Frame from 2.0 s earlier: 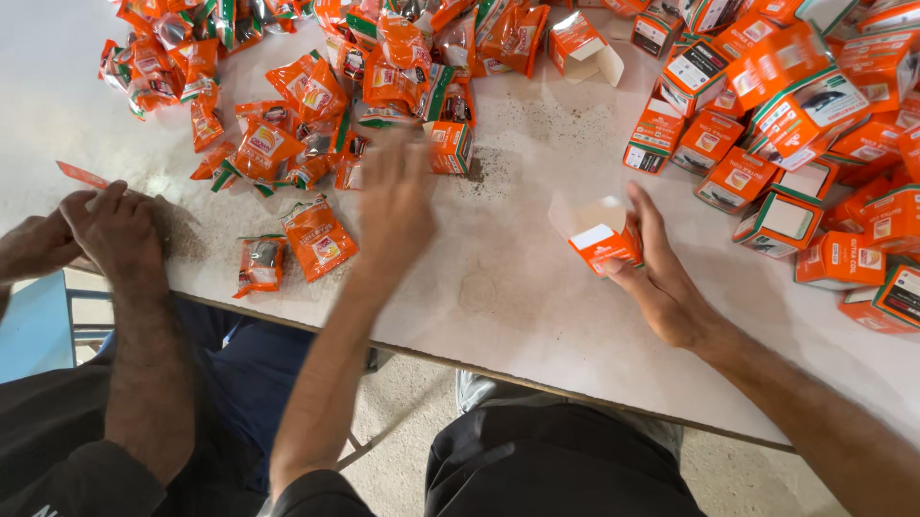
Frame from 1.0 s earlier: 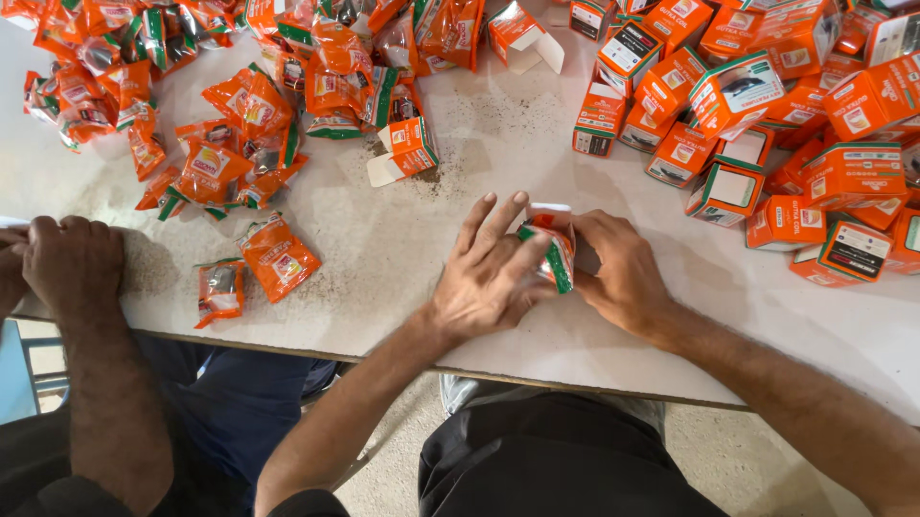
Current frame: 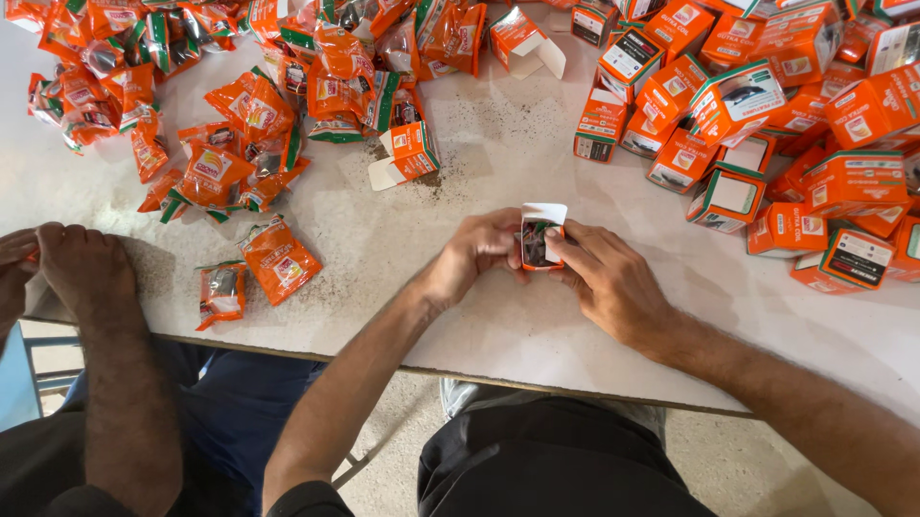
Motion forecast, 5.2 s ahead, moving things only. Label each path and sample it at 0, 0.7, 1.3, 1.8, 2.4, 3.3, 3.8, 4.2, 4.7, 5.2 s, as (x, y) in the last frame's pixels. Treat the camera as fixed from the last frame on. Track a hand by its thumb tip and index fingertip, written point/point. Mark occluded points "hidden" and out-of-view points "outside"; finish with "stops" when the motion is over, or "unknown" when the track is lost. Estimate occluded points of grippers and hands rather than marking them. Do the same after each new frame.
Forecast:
small orange carton: (542, 240) (546, 253) (561, 232) hidden hidden hidden hidden hidden hidden hidden
small orange carton: (410, 152) (410, 152) (410, 152) (488, 168) (556, 228) (554, 231) (544, 235) (542, 241) stops
orange and green plastic packet: (394, 102) (394, 102) (394, 102) (394, 102) (408, 112) (559, 243) (547, 240) (538, 247) hidden hidden
left hand: (511, 244)/(547, 228) (540, 274)/(548, 247) (511, 284)/(510, 239) (492, 204)/(496, 162) (416, 151)/(423, 106) (558, 263)/(563, 234) (539, 232)/(540, 212) (531, 229)/(542, 225) (541, 271)/(546, 243) (534, 284)/(544, 256)
right hand: (563, 277)/(552, 237) (555, 277)/(581, 229) (591, 256)/(585, 240) (554, 253)/(570, 185) (550, 259)/(564, 208) (555, 276)/(557, 218) (547, 271)/(572, 216) (552, 271)/(550, 237) (552, 268)/(577, 230) (559, 274)/(555, 257)

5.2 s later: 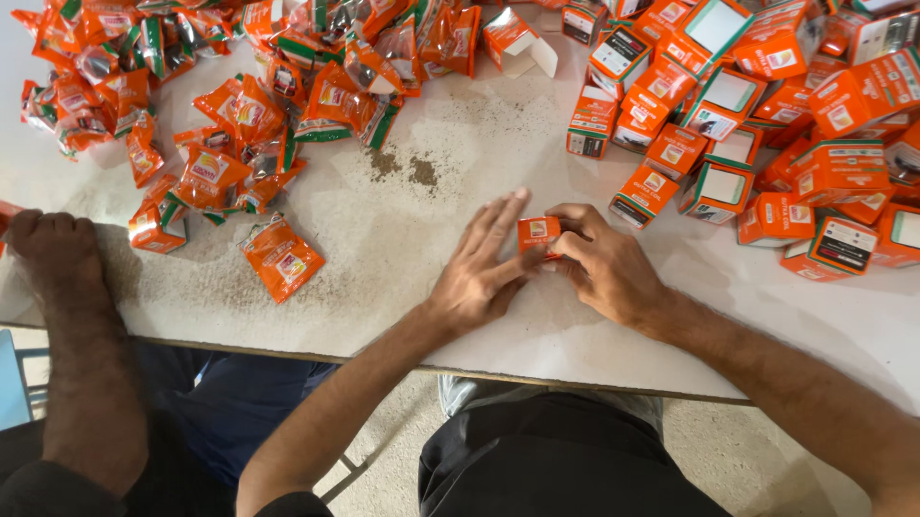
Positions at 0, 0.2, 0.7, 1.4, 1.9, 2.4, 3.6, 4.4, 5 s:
small orange carton: (539, 236) (651, 121) hidden hidden hidden hidden hidden hidden hidden
small orange carton: (516, 43) (516, 43) (526, 19) (553, 205) (559, 214) (556, 212) (553, 215) (544, 219) (547, 231)
orange and green plastic packet: hidden hidden hidden (396, 56) (376, 139) (454, 192) (555, 221) hidden hidden
left hand: (533, 276)/(542, 248) (513, 252)/(503, 217) (527, 24)/(522, 6) (406, 103)/(393, 60) (450, 174)/(447, 153) (442, 231)/(462, 176) (548, 216)/(538, 189) (535, 209)/(546, 210) (546, 255)/(552, 228)
right hand: (556, 267)/(552, 249) (648, 166)/(669, 135) (572, 224)/(595, 162) (552, 238)/(563, 184) (554, 249)/(567, 198) (553, 251)/(569, 199) (545, 261)/(563, 201) (552, 258)/(550, 213) (549, 258)/(574, 208)

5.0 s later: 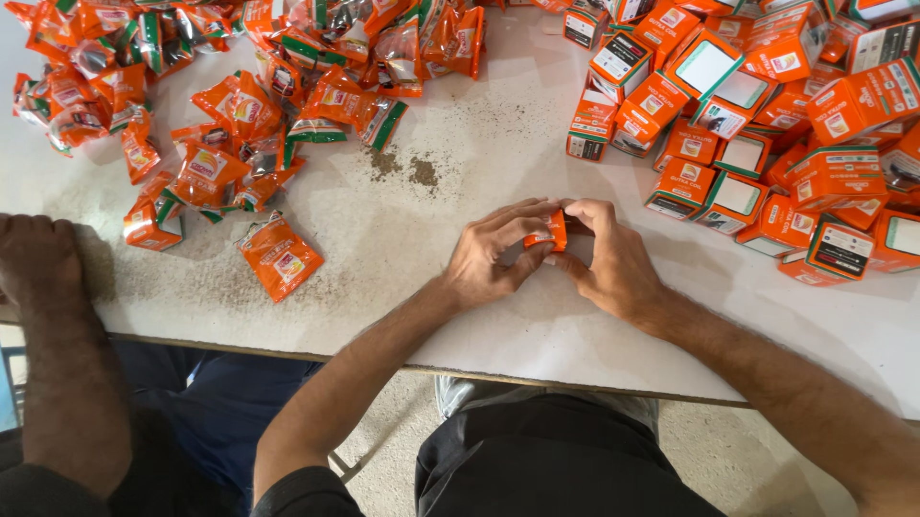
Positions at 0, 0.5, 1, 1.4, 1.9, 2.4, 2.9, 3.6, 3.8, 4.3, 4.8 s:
small orange carton: hidden hidden outside (549, 95) (547, 209) (542, 224) (539, 221) (533, 223) (535, 226) (538, 235) (543, 239)
orange and green plastic packet: (358, 111) (358, 111) (358, 111) (358, 111) (340, 98) (478, 231) (542, 238) (531, 223) (537, 226) hidden hidden
left hand: (546, 255)/(552, 229) (545, 272)/(546, 241) outside (562, 111)/(514, 54) (376, 141)/(394, 93) (484, 242)/(496, 216) (533, 257)/(536, 216) (529, 231)/(528, 217) (513, 221)/(529, 212) (534, 260)/(544, 227) (536, 275)/(544, 247)
right hand: (549, 259)/(574, 209) (561, 260)/(558, 246) (535, 270)/(522, 216) (562, 239)/(592, 157) (546, 241)/(563, 195) (539, 256)/(555, 215) (542, 266)/(552, 218) (544, 258)/(540, 218) (546, 262)/(538, 227) (544, 257)/(567, 222) (549, 259)/(550, 218)

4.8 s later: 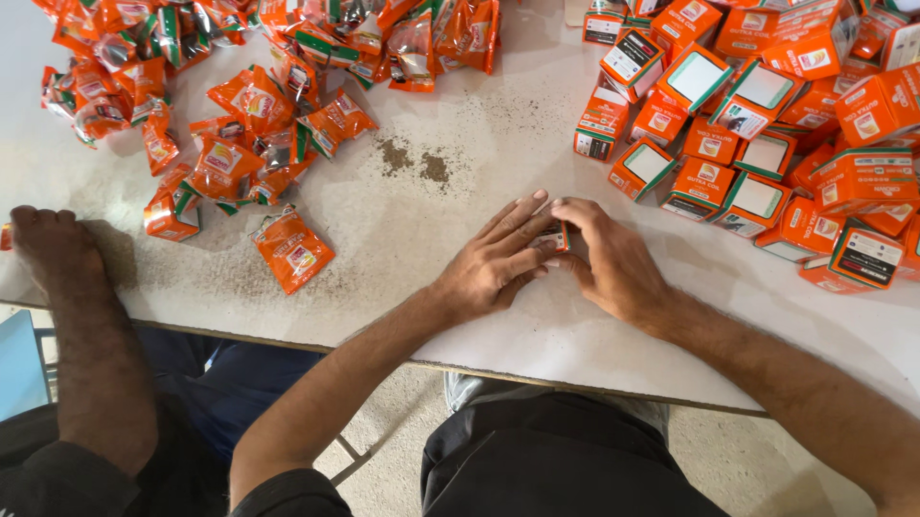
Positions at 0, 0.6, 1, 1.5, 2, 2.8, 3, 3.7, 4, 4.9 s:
small orange carton: hidden hidden hidden (455, 124) (392, 70) (397, 83) stops
orange and green plastic packet: hidden hidden hidden hidden hidden (518, 220) (560, 240) (550, 226) hidden hidden
left hand: (546, 274)/(554, 246) outside unknown
right hand: (559, 258)/(562, 217) (526, 287)/(508, 226) (527, 269)/(535, 191) (548, 249)/(568, 192) (546, 252)/(555, 191) (556, 264)/(565, 216) (559, 261)/(561, 216) (554, 259)/(578, 197) (564, 257)/(555, 214) (557, 258)/(560, 235)

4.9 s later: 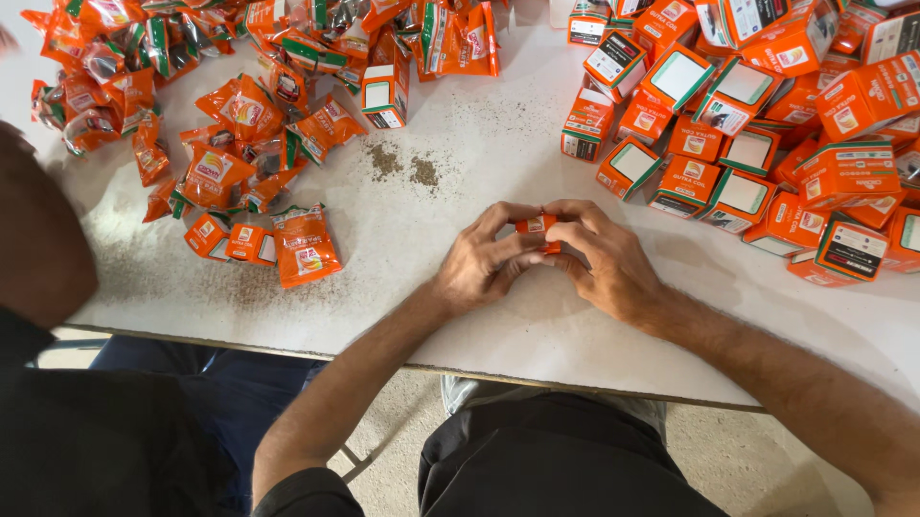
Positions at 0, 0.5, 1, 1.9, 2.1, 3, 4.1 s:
small orange carton: (538, 233) (627, 122) hidden hidden hidden hidden hidden
small orange carton: (384, 90) (384, 90) (566, 195) (534, 233) (530, 223) (523, 231) (525, 244)
left hand: (539, 262)/(546, 236) (490, 216)/(482, 179) (515, 246)/(527, 207) (519, 277)/(524, 263) (529, 262)/(538, 228) (520, 224)/(534, 211) (527, 262)/(529, 244)
right hand: (547, 258)/(549, 235) (603, 191)/(610, 161) (570, 224)/(564, 192) (543, 270)/(543, 229) (542, 268)/(546, 223) (550, 266)/(534, 221) (540, 268)/(563, 230)

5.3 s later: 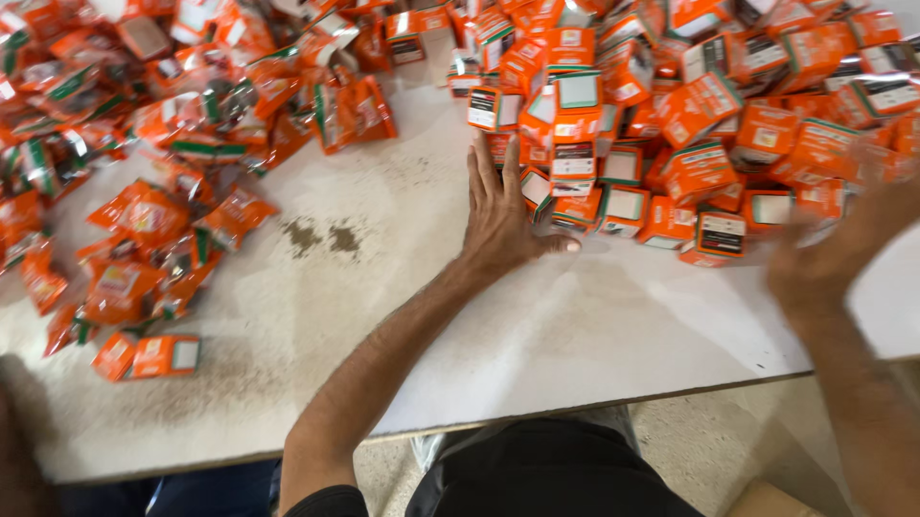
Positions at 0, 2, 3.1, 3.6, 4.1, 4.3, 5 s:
bunch of open orange cartons: hidden outside outside (339, 72) (236, 115) (160, 199) (160, 199)
small orange carton: hidden hidden hidden hidden hidden (438, 267) (477, 257)
right hand: (769, 206)/(830, 148) (388, 273)/(367, 232) (399, 286)/(368, 247) (372, 282)/(356, 224) (379, 283)/(348, 244) (412, 275)/(408, 254) (469, 264)/(473, 240)

